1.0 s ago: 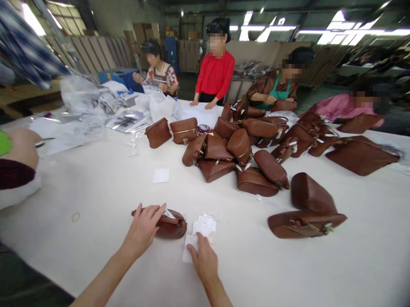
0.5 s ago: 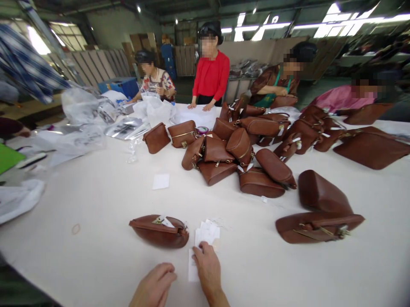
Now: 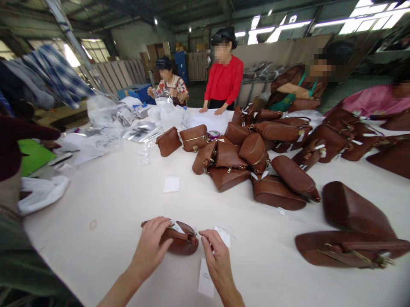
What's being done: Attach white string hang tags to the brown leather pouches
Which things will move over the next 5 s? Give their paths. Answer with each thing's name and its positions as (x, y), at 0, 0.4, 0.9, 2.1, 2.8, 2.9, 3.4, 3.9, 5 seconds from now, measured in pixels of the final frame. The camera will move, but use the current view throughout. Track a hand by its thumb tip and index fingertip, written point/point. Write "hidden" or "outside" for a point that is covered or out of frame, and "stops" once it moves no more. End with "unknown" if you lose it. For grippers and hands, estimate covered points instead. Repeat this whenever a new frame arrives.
white hang tag with string: (206, 278) (206, 278) (206, 278) (206, 278) (206, 278) (206, 278) (203, 287) outside outside
left hand: (168, 237)/(173, 224) (170, 239)/(172, 227) (173, 239)/(178, 236) (181, 239)/(186, 234) (174, 248)/(182, 241) (179, 266)/(187, 265) (194, 293)/(198, 273) (198, 300)/(200, 292) (194, 299)/(198, 289)
right hand: (204, 237)/(197, 237) (175, 228)/(176, 230) (189, 227)/(190, 230) (192, 236)/(189, 234) (222, 259)/(221, 266) (219, 269)/(217, 268) (212, 286)/(210, 274) (205, 289)/(204, 289) (222, 252)/(220, 249)

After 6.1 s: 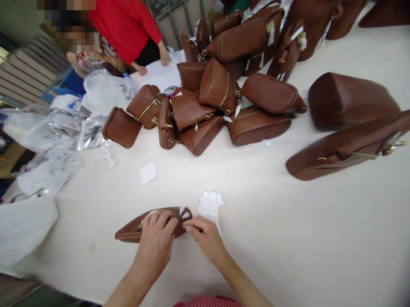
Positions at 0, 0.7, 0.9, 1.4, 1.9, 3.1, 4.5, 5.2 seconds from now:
small brown leather pouch with gold clasp: (152, 224) (153, 223) (152, 224) (153, 225) (151, 224) hidden (145, 237) (145, 237)
white hang tag with string: hidden (220, 243) (220, 242) (218, 242) (214, 240) (211, 246) (198, 252) (190, 255)
left hand: (170, 230)/(179, 225) (172, 230)/(178, 224) (172, 232)/(178, 225) (173, 238)/(178, 228) (170, 233)/(177, 235) unknown
right hand: (187, 228)/(181, 228) (183, 226)/(179, 230) (182, 226)/(179, 229) (181, 231)/(176, 232) (176, 236)/(173, 238) (171, 243)/(170, 243) (163, 256)/(170, 250) (160, 258)/(168, 251)

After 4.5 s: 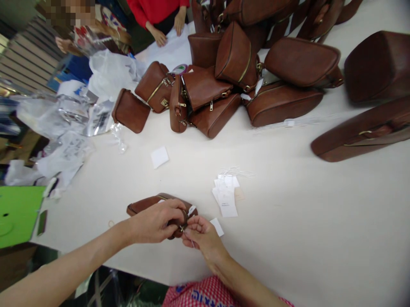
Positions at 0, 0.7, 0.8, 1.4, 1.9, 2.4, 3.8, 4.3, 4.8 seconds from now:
small brown leather pouch with gold clasp: (162, 213) (161, 214) (159, 215) (154, 220) (151, 222) (154, 221) stops
white hang tag with string: (217, 227) (209, 230) (206, 230) (202, 235) (197, 238) (194, 241) (205, 244) stops
left hand: (177, 228)/(187, 231) (178, 219)/(183, 228) (178, 219)/(180, 231) (171, 230)/(167, 238) (147, 233)/(149, 244) (176, 262)/(178, 242) (186, 285)/(193, 276) (192, 287)/(196, 279) (175, 294)/(179, 306)
right hand: (184, 229)/(189, 225) (181, 231)/(186, 226) (179, 231)/(185, 226) (172, 234)/(177, 229) (163, 244)/(172, 241) (162, 247)/(170, 244) (194, 273)/(196, 275) (199, 270)/(196, 270) (211, 247)/(206, 254)

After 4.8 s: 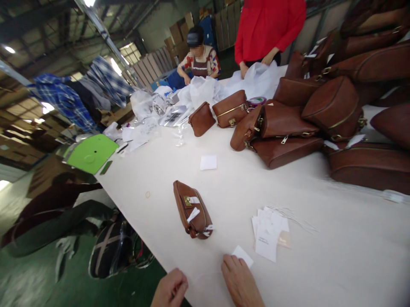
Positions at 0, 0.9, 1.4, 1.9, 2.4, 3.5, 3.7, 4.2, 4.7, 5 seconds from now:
white hang tag with string: (242, 258) (243, 259) (230, 257) (223, 238) (228, 218) (227, 223) (231, 218) (236, 225) stops
left hand: (188, 281)/(186, 296) (186, 277)/(194, 272) (201, 265)/(198, 273) (198, 242)/(195, 238) (199, 235)/(193, 237) (193, 224)/(203, 220) (198, 217)/(203, 212) (200, 214)/(205, 210) stops
right hand: (230, 269)/(222, 272) (231, 271)/(223, 274) (203, 271)/(201, 277) (210, 234)/(209, 241) (204, 222)/(203, 230) (208, 229)/(204, 233) (212, 223)/(207, 227) (207, 220)/(204, 221) (210, 219)/(207, 219) (210, 222)/(206, 219)

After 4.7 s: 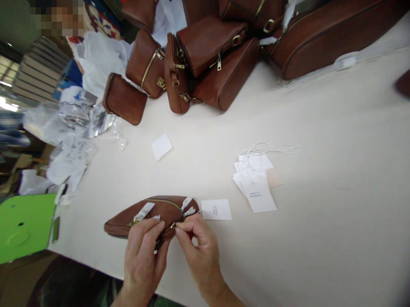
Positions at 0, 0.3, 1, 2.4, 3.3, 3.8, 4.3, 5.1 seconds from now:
small brown leather pouch with gold clasp: (152, 217) (153, 216) (151, 221) (149, 220) (149, 235) stops
white hang tag with string: (216, 210) (216, 210) (215, 215) (196, 231) hidden hidden outside outside
left hand: (163, 232)/(164, 225) (164, 229)/(166, 221) (159, 224)/(173, 219) (156, 232)/(160, 247) unknown
right hand: (180, 228)/(175, 233) (182, 232)/(172, 234) (178, 234)/(182, 236) (198, 238)/(189, 216) unknown

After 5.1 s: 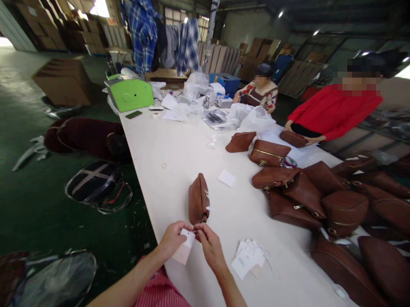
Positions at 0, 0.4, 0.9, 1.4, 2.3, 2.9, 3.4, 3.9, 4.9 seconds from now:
white hang tag with string: (184, 246) (184, 248) (193, 243) (202, 239) (194, 252) (194, 249) (196, 248) (202, 246) (198, 245)
left hand: (183, 240)/(191, 231) (185, 241)/(193, 234) (208, 237)/(210, 237) (207, 231)/(205, 233) (204, 234)/(203, 233) (197, 241)/(199, 229) (201, 239)/(200, 231) (205, 233)/(201, 226) (206, 235)/(204, 229)
right hand: (199, 231)/(194, 231) (207, 233)/(203, 229) (206, 229)/(203, 234) (214, 226)/(211, 227) (203, 232)/(197, 230) (212, 226)/(210, 231) (211, 231)/(209, 236) (209, 230)/(206, 234) (211, 228)/(210, 233)

